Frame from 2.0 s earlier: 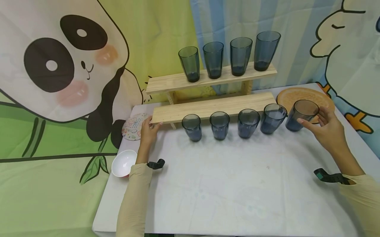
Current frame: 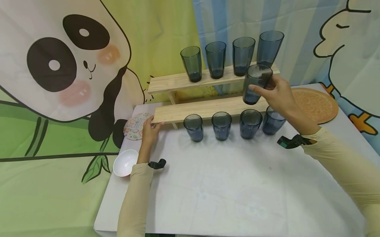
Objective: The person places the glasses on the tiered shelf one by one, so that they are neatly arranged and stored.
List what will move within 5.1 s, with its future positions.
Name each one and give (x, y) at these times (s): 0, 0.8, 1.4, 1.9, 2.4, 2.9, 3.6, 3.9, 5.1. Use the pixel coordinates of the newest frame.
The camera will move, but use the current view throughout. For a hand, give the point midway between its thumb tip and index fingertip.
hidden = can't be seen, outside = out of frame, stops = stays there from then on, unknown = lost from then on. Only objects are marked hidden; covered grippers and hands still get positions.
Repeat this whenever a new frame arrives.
smoky blue drinking glass: (256, 84) (182, 86) (165, 69) stops
right hand: (253, 83) (180, 83) (163, 62) (162, 59) (161, 61) (161, 61) (163, 78) (197, 77) (274, 117)

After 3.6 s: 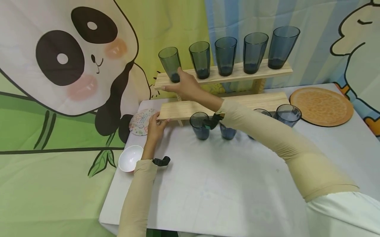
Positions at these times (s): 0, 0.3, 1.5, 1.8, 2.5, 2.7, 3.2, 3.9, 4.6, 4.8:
smoky blue drinking glass: (287, 116) (287, 117) (285, 120) (286, 119) (292, 108) (292, 97) (285, 88) stops
right hand: (170, 75) (207, 75) (285, 118) (284, 118) (290, 107) (290, 96) (282, 87) (281, 89) (286, 104) (272, 117)

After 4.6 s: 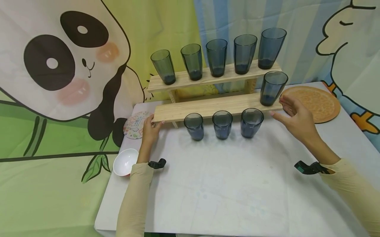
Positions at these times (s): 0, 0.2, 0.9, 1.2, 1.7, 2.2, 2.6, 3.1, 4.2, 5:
smoky blue drinking glass: (251, 122) (251, 122) (252, 123) (251, 123) (251, 123) (251, 109) (248, 94) (245, 92) stops
right hand: (276, 103) (264, 116) (250, 123) (249, 123) (249, 123) (250, 108) (246, 92) (242, 89) (249, 96) (222, 125)

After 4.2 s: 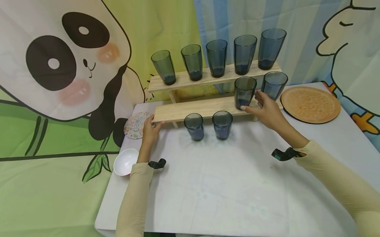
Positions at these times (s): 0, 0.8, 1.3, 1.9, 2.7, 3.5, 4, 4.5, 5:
smoky blue drinking glass: (222, 125) (222, 125) (222, 125) (222, 123) (215, 99) (213, 95) stops
right hand: (249, 96) (222, 125) (219, 125) (218, 125) (212, 101) (210, 94) (210, 94) (212, 93) (217, 100)

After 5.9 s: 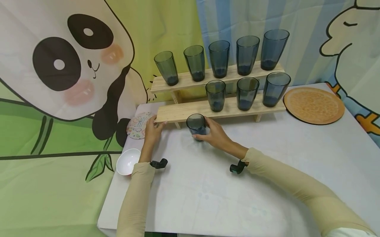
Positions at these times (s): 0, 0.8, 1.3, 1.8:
smoky blue drinking glass: (197, 127) (197, 127) (193, 125) (186, 107)
right hand: (195, 126) (194, 125) (190, 122) (183, 105)

